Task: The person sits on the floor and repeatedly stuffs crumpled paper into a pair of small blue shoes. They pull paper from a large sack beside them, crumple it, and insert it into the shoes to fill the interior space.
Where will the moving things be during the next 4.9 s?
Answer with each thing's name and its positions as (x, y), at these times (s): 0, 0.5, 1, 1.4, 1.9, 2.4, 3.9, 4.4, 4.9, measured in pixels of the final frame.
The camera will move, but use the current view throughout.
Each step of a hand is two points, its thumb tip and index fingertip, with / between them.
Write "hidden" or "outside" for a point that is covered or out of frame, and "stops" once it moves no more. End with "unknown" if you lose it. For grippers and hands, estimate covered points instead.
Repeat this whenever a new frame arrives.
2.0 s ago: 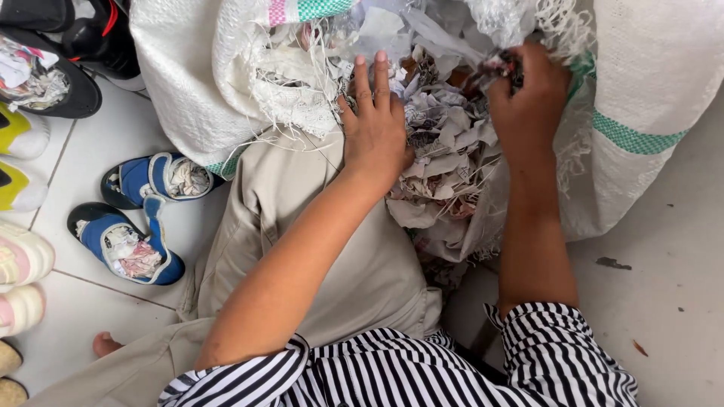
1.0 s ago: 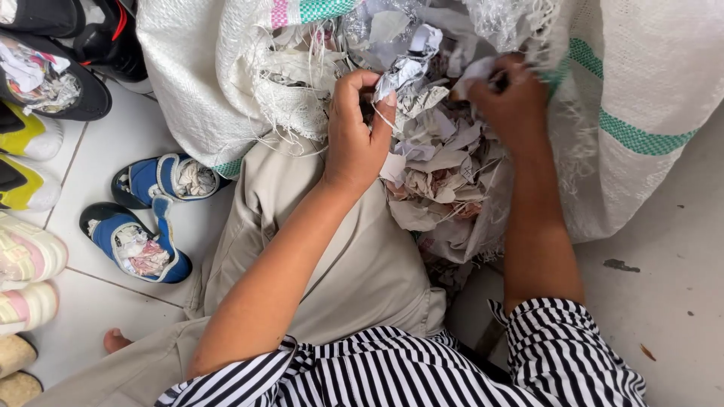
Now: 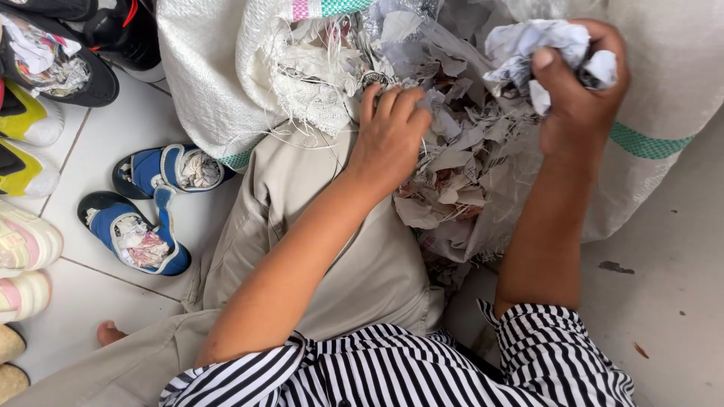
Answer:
small blue strap shoe: (132, 233) (132, 233) (132, 233) (132, 233) (109, 243) (92, 253) (49, 316) outside outside
crumpled paper with red print: (588, 70) (343, 214) (122, 311) (133, 234) (161, 228) (157, 238) (159, 240) (155, 245) hidden
crumpled white paper ball: (532, 47) (301, 152) (80, 301) (91, 257) (91, 276) (91, 276) (91, 276) (93, 267) (95, 256)
left hand: (412, 120)/(422, 125) (331, 204)/(330, 169) (84, 305)/(103, 288) (87, 270)/(104, 266) (143, 253)/(112, 251) (162, 248)/(133, 239) (157, 241)/(139, 247) (119, 262)/(85, 260) (127, 251)/(59, 251)
right hand: (538, 51)/(566, 34) (326, 223)/(367, 151) (138, 330)/(53, 340) (135, 252)/(132, 219) (163, 224)/(155, 214) (171, 243)/(143, 229) (197, 248)/(184, 250) (191, 227)/(176, 229) (119, 256)/(122, 234)

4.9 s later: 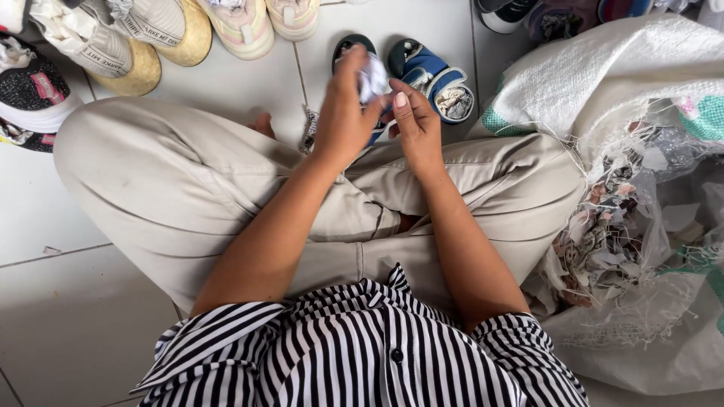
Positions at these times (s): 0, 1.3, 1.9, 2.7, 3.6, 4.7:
small blue strap shoe: (353, 54) (357, 66) (360, 70) (365, 78) (370, 85) (369, 92)
crumpled white paper ball: (372, 78) (370, 89) hidden hidden hidden (360, 117)
left hand: (380, 96)/(361, 49) (375, 102)/(349, 70) (371, 109)/(342, 75) (367, 106)/(362, 84) (360, 106)/(352, 97) (342, 84)/(336, 75)
right hand: (401, 97)/(391, 83) (379, 116)/(403, 90) (382, 99)/(380, 109) (394, 90)/(392, 86) (390, 100)/(368, 95) (396, 105)/(387, 84)

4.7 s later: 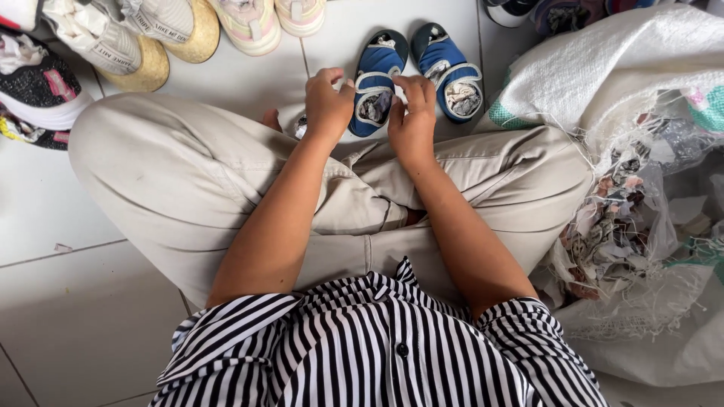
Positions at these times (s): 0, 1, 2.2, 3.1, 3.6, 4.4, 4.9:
small blue strap shoe: (377, 85) (372, 70) (347, 69) (338, 96) (343, 82) (356, 88) (362, 75)
small blue strap shoe: (448, 72) (448, 72) (440, 75) (395, 82) (419, 106) stops
crumpled white paper piece: hidden hidden hidden (329, 140) (347, 138) (379, 133) (378, 109)
left hand: (347, 80)/(342, 71) (368, 105)/(353, 67) (368, 102)/(352, 71) (325, 95)/(299, 89) (354, 101)/(332, 88) (353, 86)/(348, 75) (363, 112)/(362, 68)
right hand: (402, 99)/(394, 78) (384, 110)/(402, 92) (434, 101)/(460, 77) (400, 104)/(401, 88) (364, 140)/(359, 119) (387, 151)/(373, 124) (396, 124)/(379, 95)

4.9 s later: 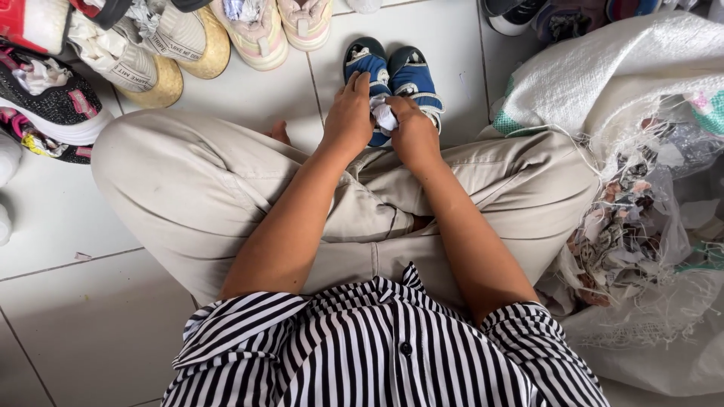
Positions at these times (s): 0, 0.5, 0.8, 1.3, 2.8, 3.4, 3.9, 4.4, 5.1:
small blue strap shoe: (368, 81) (379, 86) stops
crumpled white paper piece: (384, 114) (378, 119) (378, 118) (383, 118) (365, 103) (397, 88) (413, 94) (395, 88) (386, 113)
left hand: (369, 118)/(368, 75) (362, 120)/(365, 77) (358, 117)/(365, 81) (367, 124)/(366, 84) (337, 63)/(336, 43) (384, 104)/(378, 101) (413, 125)/(405, 122) (319, 52)/(323, 50) (348, 102)/(316, 71)
right hand: (402, 129)/(384, 100) (396, 132)/(384, 104) (391, 124)/(384, 102) (396, 134)/(391, 104) (396, 113)/(399, 125) (386, 111)/(404, 94) (421, 100)/(428, 97) (478, 84)/(494, 78) (410, 105)/(412, 86)

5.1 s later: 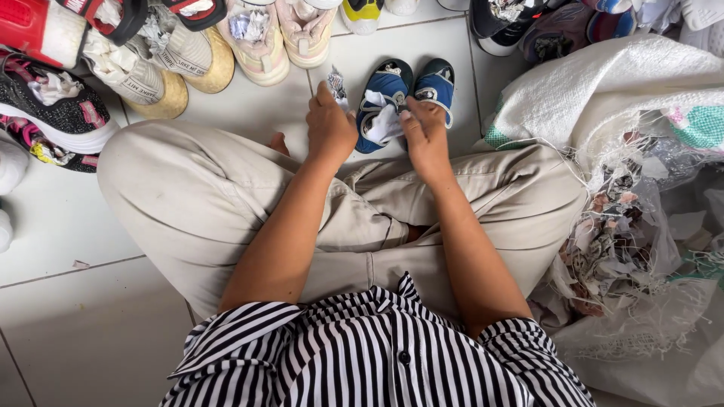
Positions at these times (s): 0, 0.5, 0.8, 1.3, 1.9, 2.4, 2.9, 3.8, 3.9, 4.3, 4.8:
crumpled white paper piece: (386, 123) (385, 113) (376, 122) (373, 128) (378, 126) (381, 124) (370, 114) hidden hidden hidden hidden
black-and-white printed paper: (337, 88) (341, 95) (341, 95) (341, 95) (341, 95) (341, 95) (341, 95) (401, 123) (391, 131) (392, 134) (400, 143)
left hand: (349, 113)/(319, 83) (366, 130)/(357, 117) (360, 126)/(359, 119) (351, 127)/(352, 122) (366, 136)/(367, 140) (367, 132)/(361, 128) (352, 118)/(342, 115) (377, 129)/(383, 119) (377, 133)/(380, 122) (389, 138)/(383, 128) (396, 143)/(392, 138)
right hand: (409, 115)/(411, 97) (378, 119)/(395, 112) (380, 153)/(377, 124) (392, 141)/(378, 129) (381, 143)/(379, 137) (384, 150)/(381, 146) (377, 158)/(367, 124) (386, 127)/(432, 84) (387, 126)/(400, 92) (398, 126)/(399, 120) (420, 127)/(408, 114)

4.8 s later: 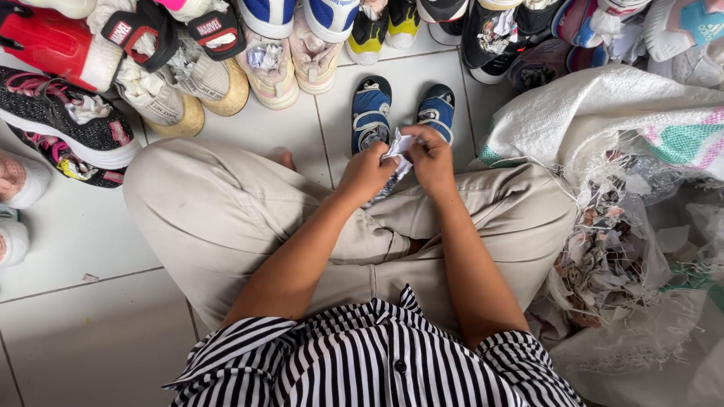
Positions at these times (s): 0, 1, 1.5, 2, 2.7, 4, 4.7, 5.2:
black-and-white printed paper: (396, 156) (347, 117) (364, 133) (365, 139) (361, 135) (370, 127) (320, 111) (335, 113)
torn printed paper scrap: hidden hidden hidden hidden hidden hidden (465, 104) (442, 107)
left hand: (393, 158)/(389, 154) (338, 120)/(332, 108) (348, 132)/(343, 122) (359, 139)/(348, 132) (357, 134)/(339, 121) (369, 116)/(372, 126) (320, 108)/(332, 112) (332, 116)/(322, 106)
right hand: (414, 143)/(404, 131) (467, 118)/(464, 110) (398, 141)/(391, 118) (380, 136)/(380, 131) (383, 134)/(389, 124) (391, 116)/(381, 117) (498, 92)/(493, 87) (447, 112)/(460, 91)

